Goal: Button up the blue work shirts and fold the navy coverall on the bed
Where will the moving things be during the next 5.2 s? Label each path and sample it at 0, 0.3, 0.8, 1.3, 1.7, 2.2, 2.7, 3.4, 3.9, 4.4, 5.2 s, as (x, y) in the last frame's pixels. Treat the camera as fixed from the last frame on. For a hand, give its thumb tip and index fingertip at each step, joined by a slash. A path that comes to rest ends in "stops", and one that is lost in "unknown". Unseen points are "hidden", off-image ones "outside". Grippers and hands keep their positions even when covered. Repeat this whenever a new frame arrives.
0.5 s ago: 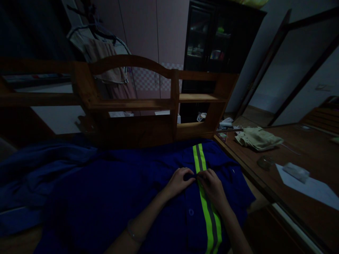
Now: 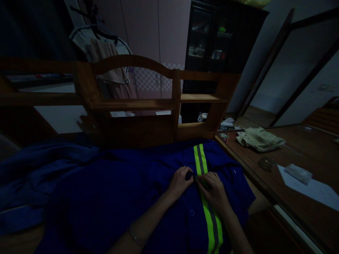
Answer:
left hand: (192, 177)/(194, 174) (193, 179)/(195, 176) (195, 181)/(196, 177) (197, 181)/(198, 176) (197, 181)/(201, 177) (197, 184)/(201, 180) (175, 172)/(176, 166) (166, 172)/(166, 169) (167, 173)/(165, 170) (165, 171)/(164, 168) (164, 171)/(165, 168)
right hand: (199, 181)/(198, 179) (199, 182)/(197, 180) (204, 182)/(198, 181) (207, 179)/(203, 181) (213, 180)/(210, 185) (213, 179)/(210, 183) (204, 180)/(203, 181) (202, 180)/(203, 185) stops

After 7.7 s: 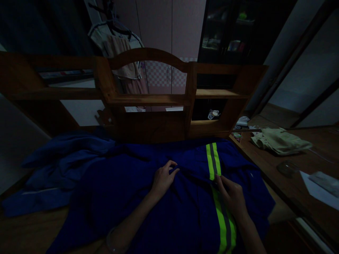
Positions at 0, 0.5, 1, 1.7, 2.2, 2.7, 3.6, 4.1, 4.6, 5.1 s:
navy coverall with neon reflective stripes: (175, 186) (175, 187) (175, 188) (177, 192) (178, 191) (178, 189) (177, 190) (178, 192) (177, 194) (177, 188)
left hand: (178, 169)/(178, 166) (178, 169)/(177, 167) (178, 171)/(178, 167) (183, 174)/(186, 170) (184, 173)/(185, 172) (183, 171)/(185, 169) (180, 169)/(183, 168) (179, 170)/(183, 170) stops
right hand: (217, 180)/(216, 186) (217, 180)/(215, 184) (215, 181)/(215, 187) (216, 182)/(214, 186) (216, 182)/(215, 186) (216, 181)/(215, 185) (219, 181)/(216, 181) (195, 244)/(185, 237) unknown

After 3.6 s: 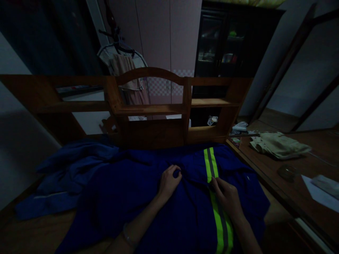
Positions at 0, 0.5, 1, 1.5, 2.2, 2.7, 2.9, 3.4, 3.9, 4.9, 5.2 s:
navy coverall with neon reflective stripes: (176, 192) (177, 194) (176, 196) (176, 191) (177, 186) (178, 181) (178, 180) (181, 184) (180, 187) (176, 190) (177, 189)
left hand: (179, 172)/(182, 171) (178, 173)/(181, 173) (178, 174)/(181, 173) (179, 175)/(180, 172) (175, 173)/(178, 171) (178, 170)/(180, 168) (177, 170)/(181, 169) (180, 171)/(181, 169) (159, 174)/(159, 169) (154, 180)/(152, 177) (154, 180)/(153, 176)
right hand: (214, 182)/(213, 182) (192, 237)/(182, 232) unknown

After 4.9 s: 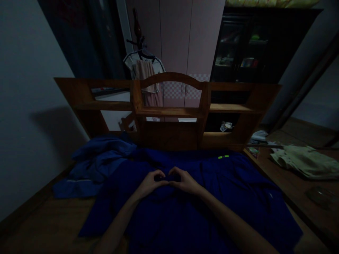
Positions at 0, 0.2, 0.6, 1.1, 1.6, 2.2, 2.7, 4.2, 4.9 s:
navy coverall with neon reflective stripes: (190, 195) (191, 195) (193, 194) (193, 195) (193, 194) (193, 194) (193, 195) (194, 196) (199, 197)
left hand: (168, 182)/(166, 178) (168, 181)/(166, 178) (167, 180)/(167, 177) (169, 182)/(168, 178) (167, 176)/(166, 174) (167, 177)/(168, 176) (166, 176)/(167, 175) (167, 173)/(168, 173) (147, 186)/(146, 184)

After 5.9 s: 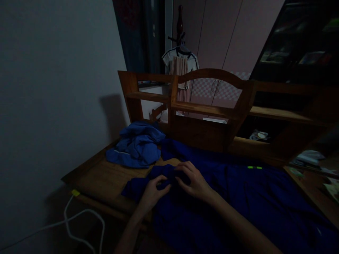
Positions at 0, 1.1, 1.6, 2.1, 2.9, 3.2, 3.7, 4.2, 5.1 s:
right hand: (180, 178)/(176, 171) (177, 187)/(175, 185) (178, 187)/(175, 185) (178, 187)/(174, 184) (178, 187)/(175, 184) (178, 186)/(175, 184) (180, 189)/(177, 188) (178, 189)/(173, 185) (180, 187)/(179, 186)

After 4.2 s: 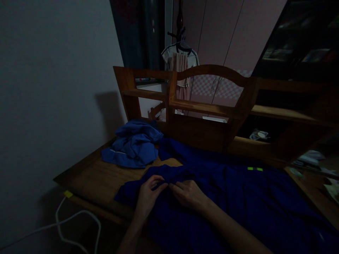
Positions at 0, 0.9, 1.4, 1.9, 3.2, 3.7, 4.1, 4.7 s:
left hand: (166, 183)/(164, 180) (165, 188)/(164, 186) (151, 190)/(143, 176) (143, 188)/(140, 184) (171, 187)/(170, 184) (172, 189)/(172, 185) (170, 188)/(170, 186) (171, 190)/(170, 187)
right hand: (175, 191)/(169, 187) (177, 189)/(176, 188) (180, 191)/(184, 191) (182, 196)/(177, 184) (175, 189)/(175, 185) (175, 190)/(176, 187) stops

